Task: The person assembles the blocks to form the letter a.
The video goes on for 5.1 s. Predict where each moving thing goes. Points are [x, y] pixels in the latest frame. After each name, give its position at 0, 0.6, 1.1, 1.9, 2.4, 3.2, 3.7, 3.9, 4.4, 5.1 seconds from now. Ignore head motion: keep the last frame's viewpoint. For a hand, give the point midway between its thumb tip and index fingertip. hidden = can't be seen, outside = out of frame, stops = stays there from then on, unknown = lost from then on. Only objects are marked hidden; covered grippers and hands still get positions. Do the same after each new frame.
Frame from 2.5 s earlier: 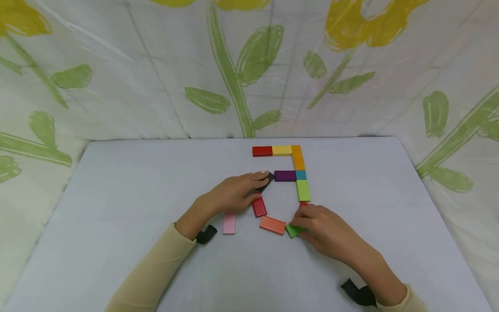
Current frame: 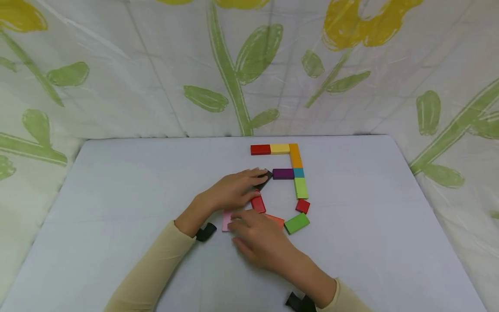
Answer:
pink rectangular block: [228, 222] [232, 220] [235, 228] [241, 231] [243, 240] [244, 245] [247, 247] [251, 241] [282, 214] [317, 205]
right hand: [228, 236] [226, 244] [233, 254] [235, 246] [238, 245] [240, 251] [244, 249] [249, 244] [276, 218] [311, 207]

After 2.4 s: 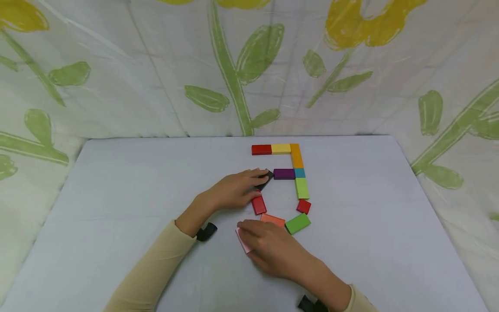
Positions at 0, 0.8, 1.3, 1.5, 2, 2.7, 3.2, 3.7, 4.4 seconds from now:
pink rectangular block: [244, 240] [245, 245] [248, 246] [252, 241] [283, 214] [318, 205] [322, 209] [323, 212] hidden
right hand: [238, 244] [241, 251] [245, 249] [250, 244] [277, 218] [312, 208] [317, 210] [317, 214] unknown

